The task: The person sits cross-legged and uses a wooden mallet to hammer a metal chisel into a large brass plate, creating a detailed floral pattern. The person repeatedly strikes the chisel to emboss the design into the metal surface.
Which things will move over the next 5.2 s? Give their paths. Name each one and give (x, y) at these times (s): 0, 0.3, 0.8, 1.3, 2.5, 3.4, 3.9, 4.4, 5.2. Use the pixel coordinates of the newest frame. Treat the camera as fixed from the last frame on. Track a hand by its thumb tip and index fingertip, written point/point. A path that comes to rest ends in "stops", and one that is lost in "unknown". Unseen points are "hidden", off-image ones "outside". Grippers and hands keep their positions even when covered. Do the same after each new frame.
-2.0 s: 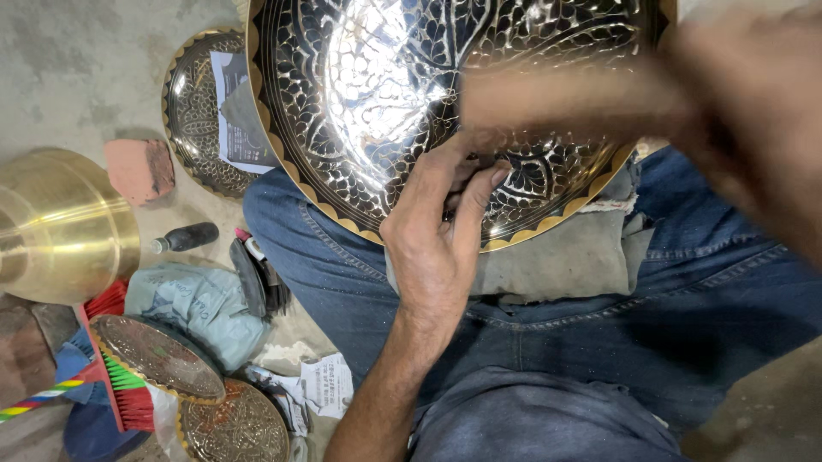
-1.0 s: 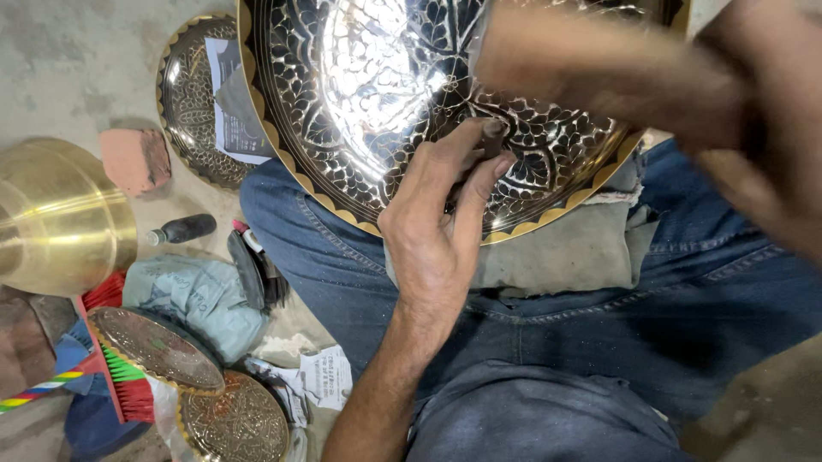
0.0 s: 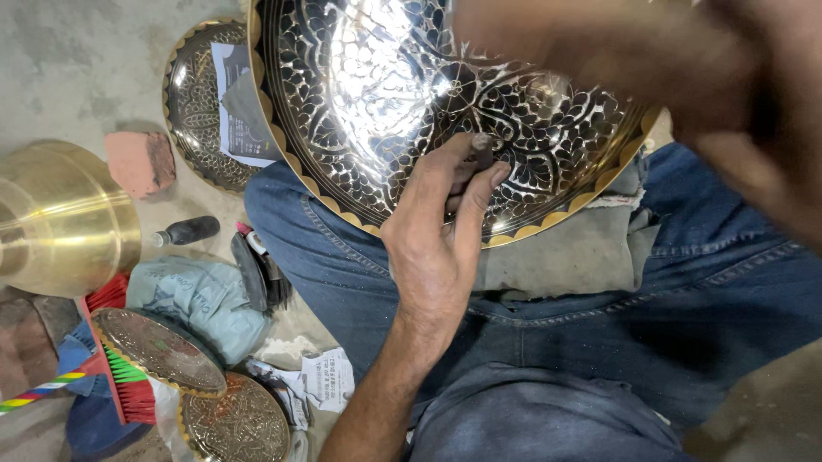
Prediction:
wooden mallet: (597, 45) (605, 115) (596, 118) (601, 127) (669, 141) (664, 133) (721, 109) (669, 145) (720, 105)
small metal chisel: (480, 150) (479, 162) (478, 162) hidden (542, 151) (533, 152) (547, 150) (544, 153) (548, 158)
left hand: (487, 175)/(468, 133) (487, 175)/(471, 133) (485, 178)/(472, 137) (482, 178)/(474, 136) (531, 177)/(535, 132) (546, 180)/(533, 134) (547, 186)/(536, 136) (541, 188)/(531, 142) (538, 198)/(533, 152)
right hand: (675, 129)/(684, 76) (668, 130)/(662, 68) (681, 137)/(669, 89) (669, 161)/(670, 96) (722, 197)/(724, 130) (718, 185)/(704, 134) (732, 202)/(733, 135) (728, 203)/(725, 143) (712, 217)/(704, 169)

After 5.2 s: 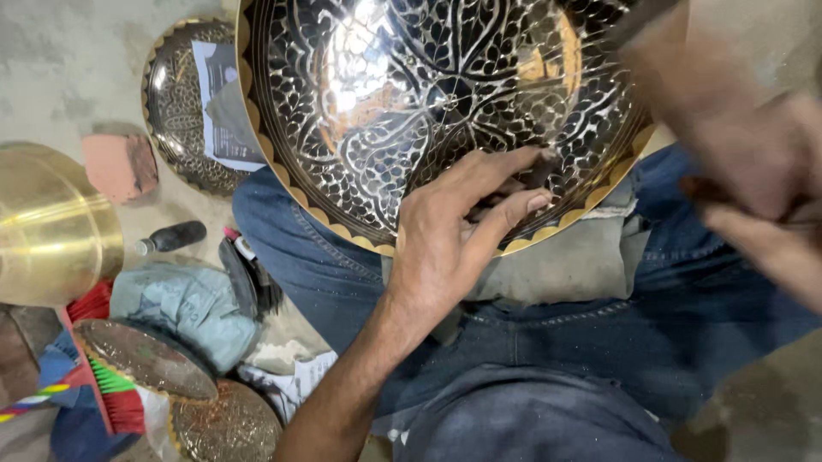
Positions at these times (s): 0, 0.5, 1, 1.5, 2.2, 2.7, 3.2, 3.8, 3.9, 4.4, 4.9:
large engraved brass plate: (457, 96) (457, 96) (457, 96) (457, 96) (457, 96) (462, 100) (468, 163) (456, 95) (456, 93) (458, 100) (458, 100)
wooden mallet: (706, 109) (648, 175) (674, 197) (743, 137) (717, 143) (633, 140) (759, 313) (775, 30) (763, 37) (714, 76) (679, 114)
small metal chisel: (541, 166) (537, 178) (545, 177) (548, 178) (547, 181) (401, 199) (354, 194) (228, 279) (293, 252) (565, 138) (562, 142)
left hand: (531, 205)/(525, 158) (534, 206)/(526, 157) (532, 208)/(535, 161) (535, 212)/(533, 163) (531, 217)/(533, 173) (421, 203)/(400, 173) (371, 204)/(335, 180) (254, 242)/(230, 221) (371, 240)/(374, 221) (570, 179)/(555, 129) (572, 174)/(551, 128)
right hand: (698, 219)/(691, 172) (710, 230)/(720, 195) (699, 253)/(701, 211) (713, 263)/(715, 218) (683, 231)/(681, 192) (616, 208)/(673, 172) (641, 190)/(710, 143) (647, 118)/(687, 78) (648, 129)/(691, 89) (702, 161)/(757, 78) (751, 164)/(743, 87)

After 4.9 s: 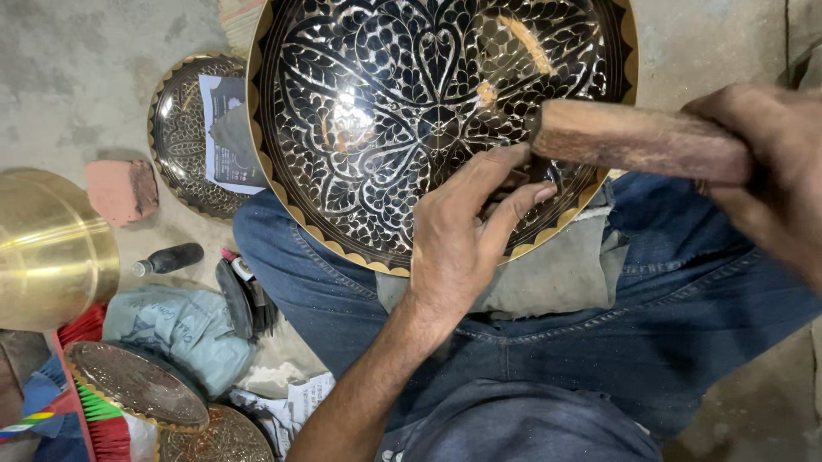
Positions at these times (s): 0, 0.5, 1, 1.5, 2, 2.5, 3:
wooden mallet: (642, 140) (657, 142) (656, 151) (690, 114) (633, 158) (686, 138) (642, 169)
small metal chisel: (537, 164) (537, 166) (536, 169) (539, 169) (527, 181) (544, 175) (542, 179)
left hand: (547, 192)/(527, 152) (541, 194)/(528, 153) (537, 195)/(527, 156) (536, 197)/(528, 154) (536, 200)/(529, 164) (538, 205)/(530, 163) (539, 209)/(531, 162)
right hand: (708, 183)/(694, 116) (721, 171)/(712, 130) (712, 167)/(705, 135) (699, 175)/(692, 137) (690, 198)/(685, 144) (689, 211)/(688, 155) (686, 216)/(692, 164)

